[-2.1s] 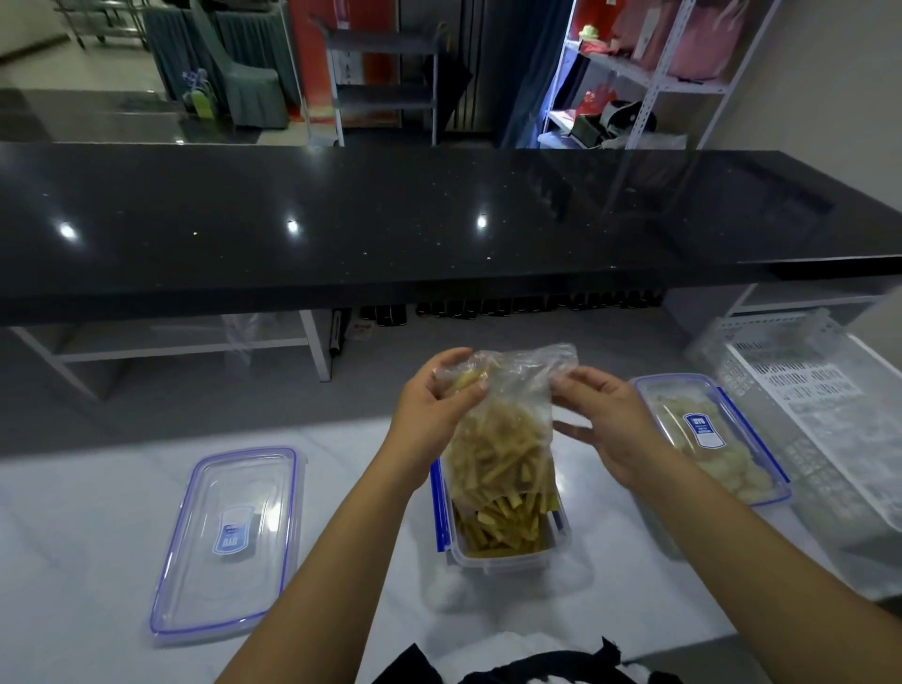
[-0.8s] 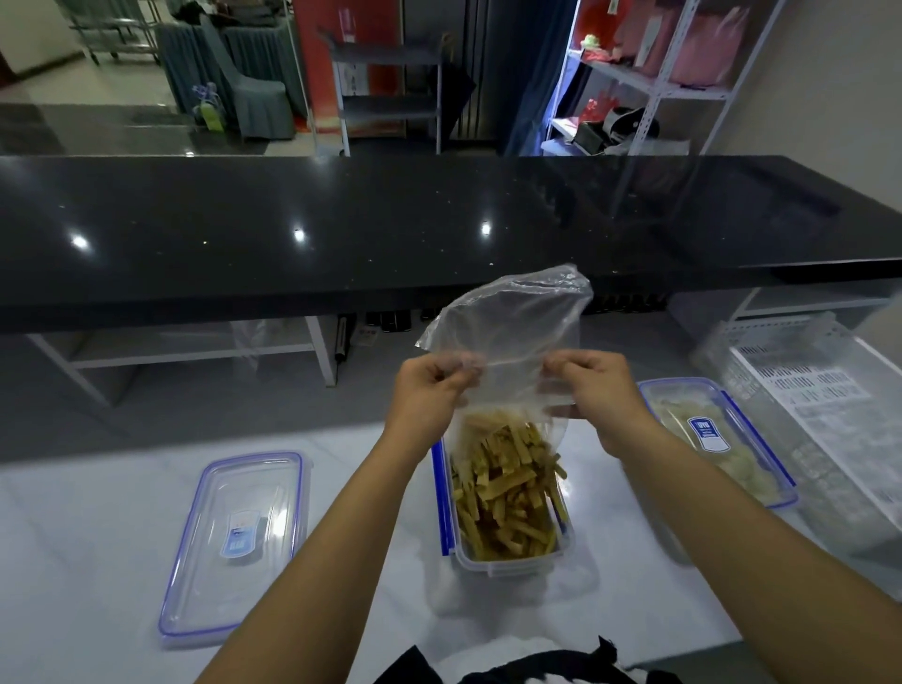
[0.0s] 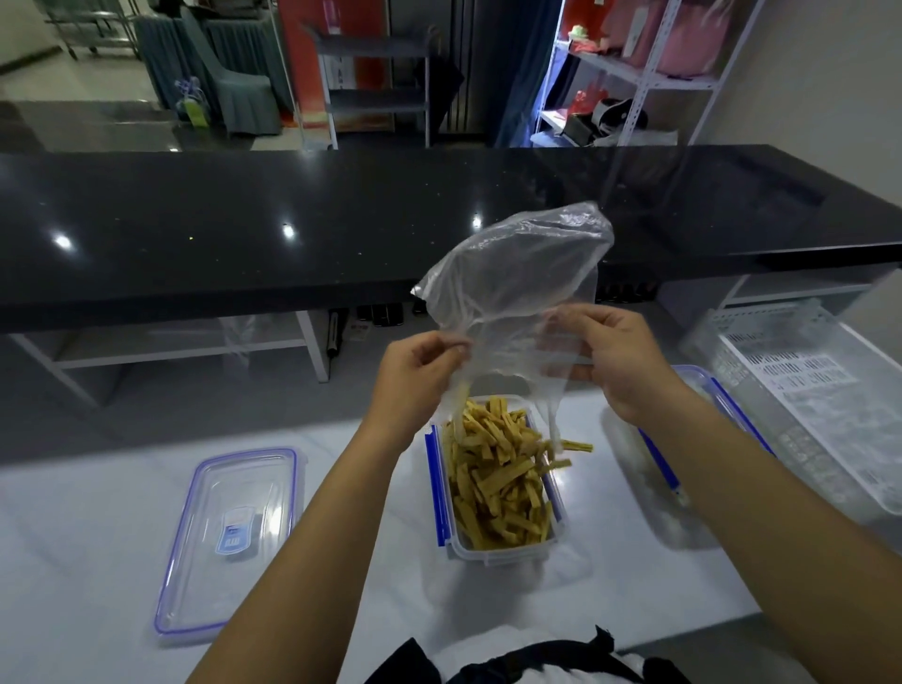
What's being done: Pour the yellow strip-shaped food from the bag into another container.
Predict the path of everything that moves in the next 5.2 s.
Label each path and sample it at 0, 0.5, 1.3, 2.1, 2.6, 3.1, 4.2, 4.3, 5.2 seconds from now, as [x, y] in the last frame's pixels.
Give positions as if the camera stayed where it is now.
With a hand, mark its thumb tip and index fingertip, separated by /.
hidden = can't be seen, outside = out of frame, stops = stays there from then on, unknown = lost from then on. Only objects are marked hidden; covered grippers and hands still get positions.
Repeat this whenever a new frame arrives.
clear plastic bag: [514, 296] [524, 281] [526, 320] [563, 324] [730, 427] [850, 421] stops
left hand: [461, 347]/[475, 343] [467, 336]/[479, 330] [476, 355]/[485, 356] [495, 346]/[505, 350] [707, 373]/[651, 297] outside [677, 389]/[605, 341] [593, 408]/[559, 365] [424, 479]/[422, 466]
right hand: [559, 310]/[541, 316] [565, 303]/[553, 304] [584, 350]/[579, 349] [623, 351]/[618, 358] [861, 392]/[857, 409] outside [809, 394]/[775, 346] [728, 421]/[692, 368] [566, 446]/[547, 442]

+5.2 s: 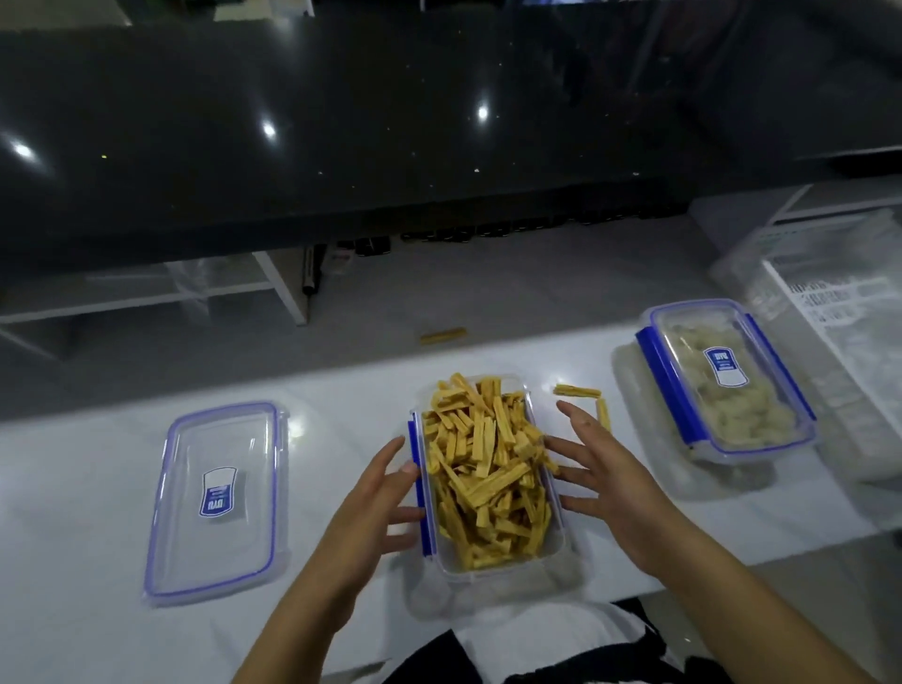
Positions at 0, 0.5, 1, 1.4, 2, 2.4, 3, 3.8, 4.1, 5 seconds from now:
yellow food strip: [441, 336] [446, 336] [436, 374] hidden hidden hidden hidden hidden hidden hidden
pair of yellow food strips: [589, 399] [589, 399] [571, 409] [585, 437] hidden hidden hidden hidden hidden hidden
yellow food strip: hidden hidden hidden hidden hidden [544, 447] [570, 466] hidden hidden hidden
left hand: [410, 453]/[410, 434] [437, 344]/[446, 316] [416, 380]/[421, 349] [476, 514]/[489, 482] [415, 513]/[418, 477] [426, 507]/[418, 461] [430, 488]/[423, 447] [461, 519]/[441, 431] [457, 545]/[435, 454] [476, 457]/[469, 403]
right hand: [573, 418]/[551, 402] [583, 438]/[595, 389] [582, 409]/[572, 397] [585, 440]/[590, 438] [541, 469]/[548, 408] [512, 549]/[511, 476] [575, 462]/[570, 450] [502, 547]/[505, 470] [531, 515]/[544, 445] [489, 472]/[492, 411]

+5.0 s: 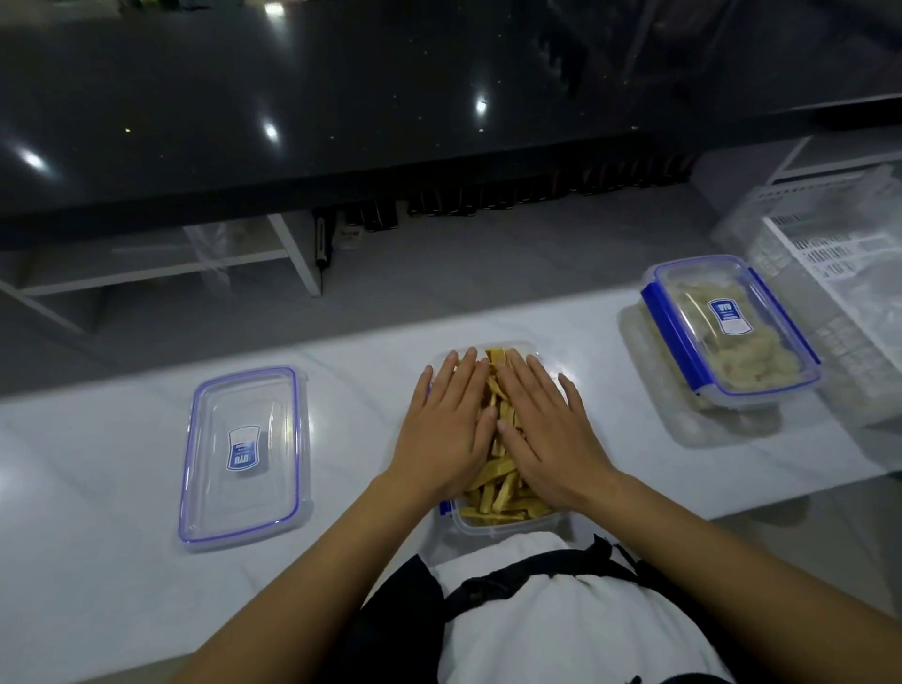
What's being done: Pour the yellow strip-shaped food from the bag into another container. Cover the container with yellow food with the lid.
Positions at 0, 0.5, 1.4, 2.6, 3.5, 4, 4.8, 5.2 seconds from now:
clear container with blue clips for yellow strips: [495, 444] [503, 440] [522, 412] [502, 394] stops
clear lid with blue rim: [244, 453] [244, 453] [244, 453] [247, 443] [510, 341] [540, 384] [505, 382] [501, 384]
pile of yellow food strips: [496, 444] [503, 434] [525, 408] [500, 386] stops
left hand: [489, 404]/[481, 355] [443, 400]/[416, 367] [453, 390]/[467, 390] [321, 471]/[224, 433] [576, 428]/[483, 295] [486, 411]/[471, 363] [466, 401]/[447, 356] [461, 386]/[418, 356]
right hand: [502, 415]/[502, 360] [562, 383]/[563, 359] [591, 366]/[568, 375] [458, 439]/[491, 353] [557, 348]/[561, 307] [586, 369]/[585, 336] [551, 376]/[555, 352] [467, 366]/[466, 318]

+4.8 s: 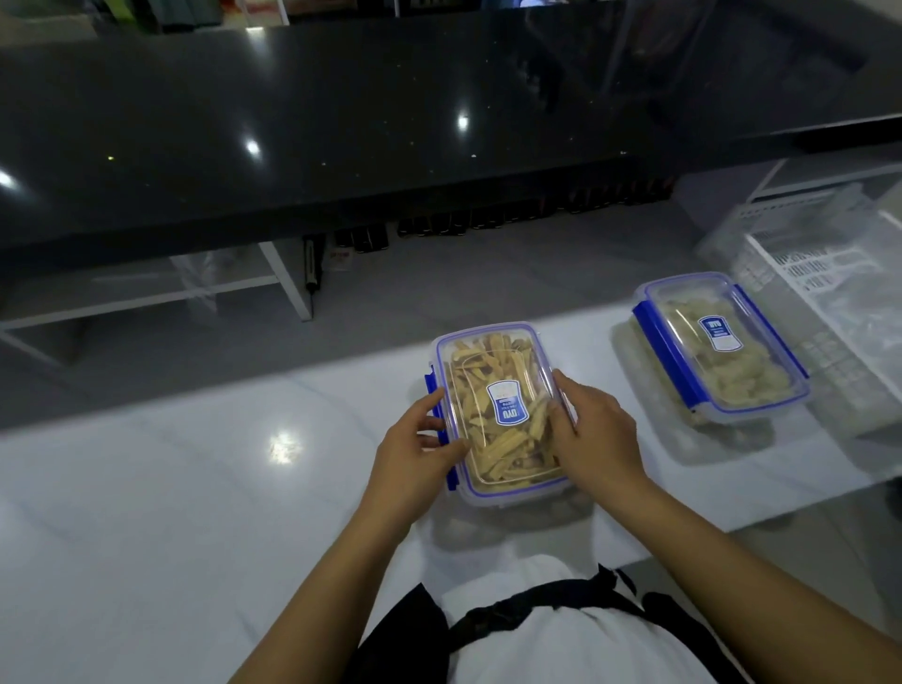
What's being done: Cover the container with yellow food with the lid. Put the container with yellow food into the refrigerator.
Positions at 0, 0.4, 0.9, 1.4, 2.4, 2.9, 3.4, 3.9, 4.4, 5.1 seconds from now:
clear container with blue clips for yellow strips: [500, 417] [500, 417] [499, 413] [509, 412] [507, 411] [512, 418] outside outside outside hidden
clear lid with blue rim: [505, 406] [502, 407] [501, 399] [509, 400] [507, 401] [527, 420] outside outside hidden hidden
pile of yellow food strips: [502, 417] [502, 417] [502, 417] [502, 417] [507, 410] [522, 425] outside outside hidden hidden
left hand: [466, 428]/[445, 382] [460, 413]/[414, 381] [471, 416]/[449, 381] [468, 415]/[445, 379] [467, 442]/[442, 408] [486, 465]/[460, 429] outside/[747, 569] outside outside outside
right hand: [550, 399]/[552, 374] [466, 393]/[463, 342] [469, 394]/[462, 350] [545, 396]/[574, 350] [556, 431]/[563, 403] [559, 449]/[558, 439] outside outside outside unknown

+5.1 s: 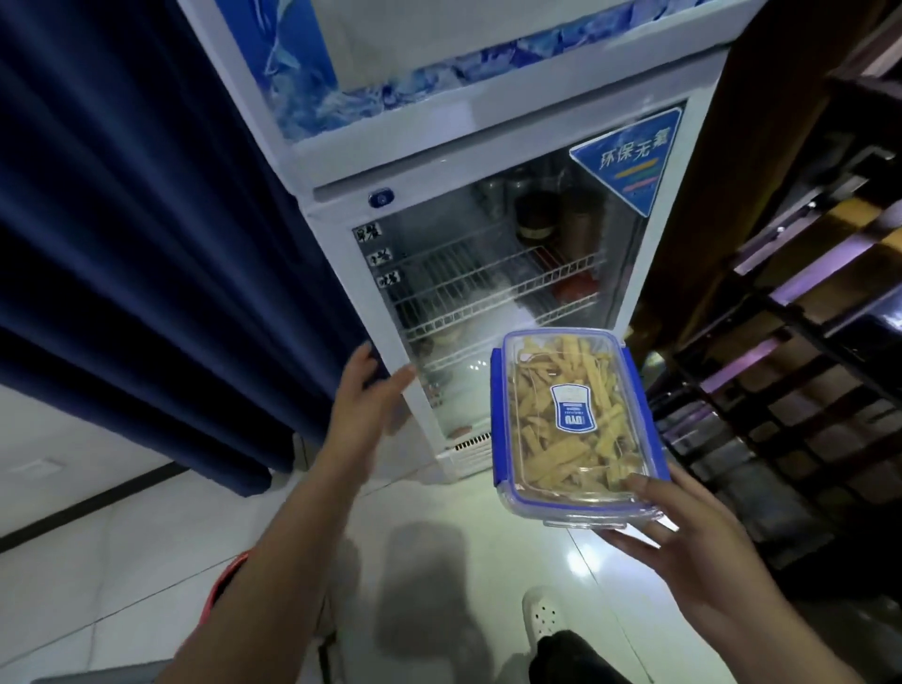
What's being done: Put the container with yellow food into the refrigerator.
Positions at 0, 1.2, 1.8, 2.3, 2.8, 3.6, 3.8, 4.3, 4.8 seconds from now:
clear container with blue clips for yellow strips: [574, 426] [650, 551] outside outside outside [707, 445] [603, 383] [533, 289] [518, 255]
clear lid with blue rim: [572, 412] [656, 534] outside outside outside [706, 432] [602, 372] [530, 282] [514, 248]
pile of yellow food strips: [574, 423] [652, 548] outside outside outside [703, 443] [603, 382] [533, 291] [517, 257]
glass refrigerator door: [514, 268] [555, 303] [686, 337] [731, 297] [758, 277] [727, 278] stops
left hand: [409, 356]/[372, 334] [459, 438]/[439, 408] [831, 569]/[816, 502] outside outside [668, 515]/[620, 442] [565, 442]/[537, 395] [513, 328]/[488, 304] [516, 287]/[492, 269]
right hand: [635, 487]/[620, 453] [694, 670]/[683, 623] outside outside outside [784, 516]/[794, 467] [667, 445]/[678, 394] [572, 339]/[576, 289] [546, 282]/[538, 254]

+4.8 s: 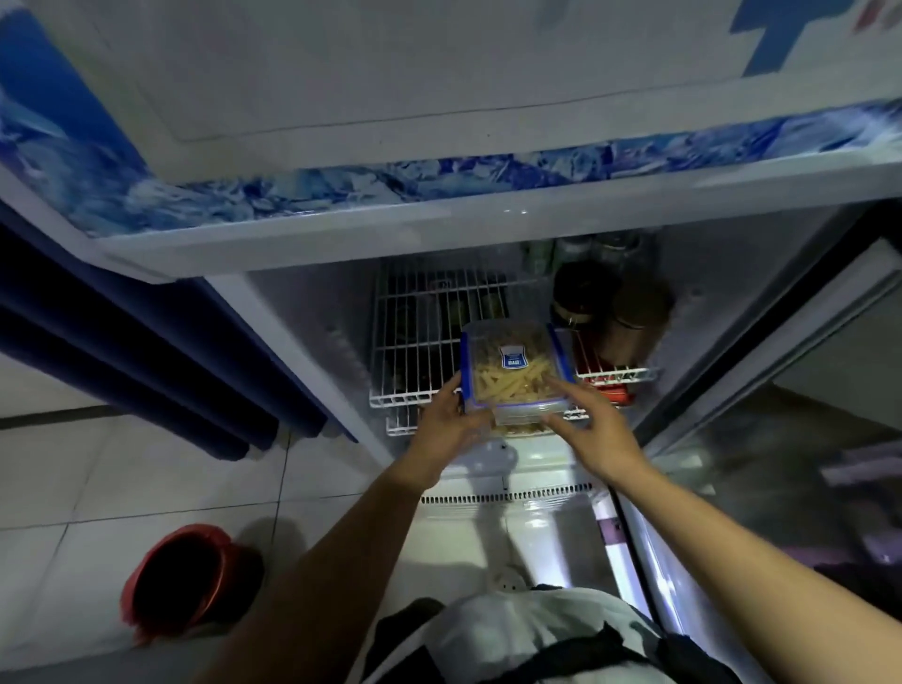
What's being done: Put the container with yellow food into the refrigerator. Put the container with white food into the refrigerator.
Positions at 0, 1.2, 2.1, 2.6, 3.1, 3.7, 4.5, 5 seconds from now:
clear container with blue clips for yellow strips: [516, 369] [518, 322] hidden hidden hidden hidden hidden hidden
clear lid with blue rim: [514, 358] [518, 316] hidden hidden hidden hidden hidden hidden
pile of yellow food strips: [514, 371] [518, 323] hidden hidden hidden hidden hidden hidden
left hand: [498, 415]/[479, 373] [511, 425]/[503, 357] outside unknown
right hand: [541, 418]/[542, 380] [530, 426]/[544, 360] outside unknown

